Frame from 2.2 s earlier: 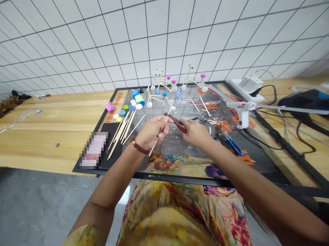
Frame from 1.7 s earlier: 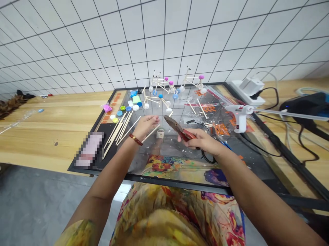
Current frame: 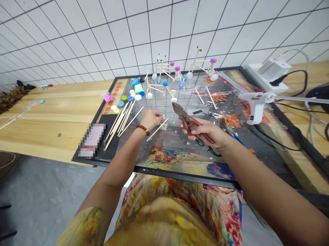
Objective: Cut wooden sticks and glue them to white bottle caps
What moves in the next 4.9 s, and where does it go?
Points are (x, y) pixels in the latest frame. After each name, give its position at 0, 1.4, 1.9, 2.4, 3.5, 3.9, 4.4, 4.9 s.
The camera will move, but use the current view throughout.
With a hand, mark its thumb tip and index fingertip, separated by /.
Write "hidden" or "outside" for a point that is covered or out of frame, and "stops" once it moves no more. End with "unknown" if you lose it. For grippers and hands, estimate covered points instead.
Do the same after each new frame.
red-handled pliers: (189, 123) (188, 123) (188, 123) (185, 124) (183, 125) (183, 125) (180, 126) (181, 127)
long wooden stick: (157, 129) (157, 129) (158, 129) (162, 114) stops
left hand: (166, 118)/(163, 119) (162, 118)/(160, 120) (159, 129)/(158, 130) (164, 113)/(161, 114) (166, 112)/(162, 113) (165, 111)/(162, 112) (162, 113)/(160, 114) (164, 114)/(160, 115)
right hand: (192, 134)/(183, 126) (192, 134)/(183, 125) (192, 134)/(183, 125) (189, 135)/(180, 127) (187, 136)/(175, 123) (185, 136)/(174, 121) (182, 139)/(170, 121) (183, 138)/(171, 122)

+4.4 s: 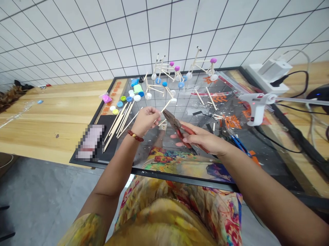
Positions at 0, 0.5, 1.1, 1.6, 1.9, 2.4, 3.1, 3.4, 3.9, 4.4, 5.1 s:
red-handled pliers: (180, 128) (180, 128) (177, 129) (174, 123) (177, 120) (179, 123) (176, 120) (176, 120) (180, 123) (179, 121) (180, 120)
long wooden stick: (160, 114) (160, 116) (157, 117) (154, 116) (157, 112) (158, 116) (155, 117) (155, 115) (157, 118) (157, 117) (151, 112)
left hand: (161, 114)/(159, 115) (163, 115)/(159, 116) (159, 116)/(157, 116) (159, 114)/(157, 115) (160, 112)/(162, 117) (162, 114)/(164, 120) (160, 114)/(161, 118) (159, 113)/(161, 117) (164, 115)/(168, 119) (162, 115)/(164, 120) (159, 109)/(162, 113)
right hand: (182, 141)/(170, 122) (183, 140)/(170, 124) (179, 142)/(167, 127) (177, 137)/(166, 125) (180, 134)/(174, 126) (185, 138)/(179, 131) (183, 133)/(180, 131) (182, 134)/(179, 130) (187, 138)/(188, 135) (186, 132)/(182, 128) (186, 141)/(174, 127)

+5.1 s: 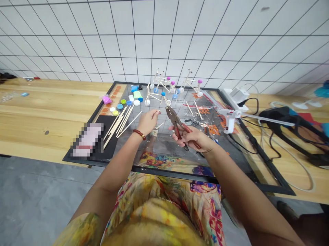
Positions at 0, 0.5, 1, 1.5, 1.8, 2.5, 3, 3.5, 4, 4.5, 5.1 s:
red-handled pliers: (178, 124) (178, 131) (179, 134) (186, 126) (185, 128) (185, 123) (183, 124) (184, 123) (188, 122) (190, 122) (186, 124)
long wooden stick: (156, 115) (159, 115) (154, 109) (154, 118) (155, 124) (155, 124) (155, 124) (155, 124) (155, 124) (155, 124) (167, 117)
short wooden stick piece: (160, 125) (160, 125) (160, 125) (160, 125) (167, 122) (181, 131) (180, 131) (178, 131) (174, 128) (169, 135) (167, 135)
short wooden stick piece: hidden hidden (154, 125) (162, 124) (166, 124) (181, 133) (181, 132) (179, 131) (175, 128) (169, 144) (169, 144)
left hand: (159, 114)/(161, 118) (162, 112)/(165, 119) (154, 104)/(156, 106) (162, 126)/(160, 128) (165, 126)/(164, 126) (184, 132)/(182, 134) (185, 132)/(182, 134) (183, 131)/(180, 134) (175, 129)/(176, 131) (166, 132)/(165, 131) (158, 119)/(161, 119)
right hand: (183, 141)/(172, 130) (185, 147)/(172, 136) (184, 145)/(176, 140) (187, 135)/(182, 127) (185, 135)/(180, 127) (180, 128)/(179, 125) (180, 127)/(178, 125) (180, 127)/(178, 124) (182, 128)/(183, 116) (183, 128)/(186, 114) (183, 133)/(185, 120)

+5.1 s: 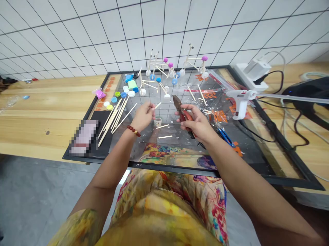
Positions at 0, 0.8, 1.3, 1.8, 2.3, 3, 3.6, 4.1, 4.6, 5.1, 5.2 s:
red-handled pliers: (183, 113) (184, 114) (176, 121) (175, 120) (177, 119) (187, 111) (190, 107) (189, 107) (189, 107) (205, 102) (196, 109)
long wooden stick: (154, 109) (154, 106) (154, 107) (155, 110) (154, 113) (169, 116) (174, 118) (174, 119) (174, 120) (179, 114) (174, 115)
short wooden stick piece: (162, 126) (162, 126) (162, 126) (162, 126) (162, 126) (173, 121) (177, 121) (176, 122) (177, 122) (174, 119) (173, 119)
left hand: (152, 110)/(155, 110) (156, 112)/(160, 111) (158, 111)/(162, 114) (158, 112)/(162, 116) (159, 114)/(162, 118) (170, 124)/(166, 128) (177, 123)/(175, 133) (179, 125)/(173, 135) (181, 126)/(172, 135) (181, 115)/(185, 122) (179, 116)/(182, 120)
right hand: (180, 124)/(182, 109) (186, 128)/(180, 122) (182, 137)/(170, 130) (181, 138)/(169, 130) (181, 136)/(169, 126) (176, 120)/(178, 116) (178, 117)/(182, 119) (177, 118)/(181, 120) (177, 118)/(180, 120) (183, 114)/(185, 115) (178, 119)/(179, 119)

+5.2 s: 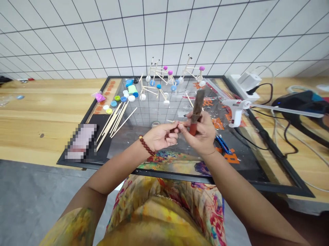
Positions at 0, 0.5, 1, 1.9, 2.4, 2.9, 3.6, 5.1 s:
red-handled pliers: (195, 116) (187, 112) (183, 117) (179, 125) (179, 126) (176, 126) (176, 122) (166, 120)
long wooden stick: (177, 124) (168, 115) (178, 125) (161, 116) (160, 117) (158, 116) (159, 114) (154, 112)
short wooden stick piece: (173, 125) (170, 122) (176, 134) (161, 120) (160, 120) (159, 118) (160, 118) hidden
left hand: (179, 122)/(181, 126) (176, 120)/(174, 127) (185, 133)/(181, 138) (162, 120)/(163, 125) (160, 122)/(162, 127) (159, 120)/(160, 126) (160, 119)/(161, 124) (156, 115)/(153, 120)
right hand: (178, 125)/(178, 125) (176, 123)/(175, 120) (174, 129)/(178, 130) (178, 139)/(173, 134) (178, 141)/(174, 137) (174, 137)/(178, 138) (179, 133)/(184, 136) (172, 132)/(172, 129)

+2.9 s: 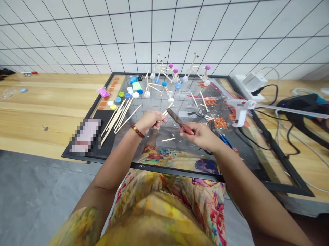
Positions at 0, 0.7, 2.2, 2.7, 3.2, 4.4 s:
red-handled pliers: (181, 123) (181, 121) (171, 120) (175, 116) (230, 106) hidden
long wooden stick: (164, 113) (165, 111) (160, 109) (163, 101) (166, 115) (164, 115)
left hand: (164, 117)/(166, 123) (165, 116)/(167, 121) (162, 112)/(159, 116) (162, 104)/(163, 111) (170, 117)/(172, 122) (168, 117)/(169, 115)
right hand: (180, 134)/(183, 136) (184, 131)/(189, 134) (177, 130)/(177, 127) (178, 127)/(178, 126) (213, 117)/(217, 119) unknown

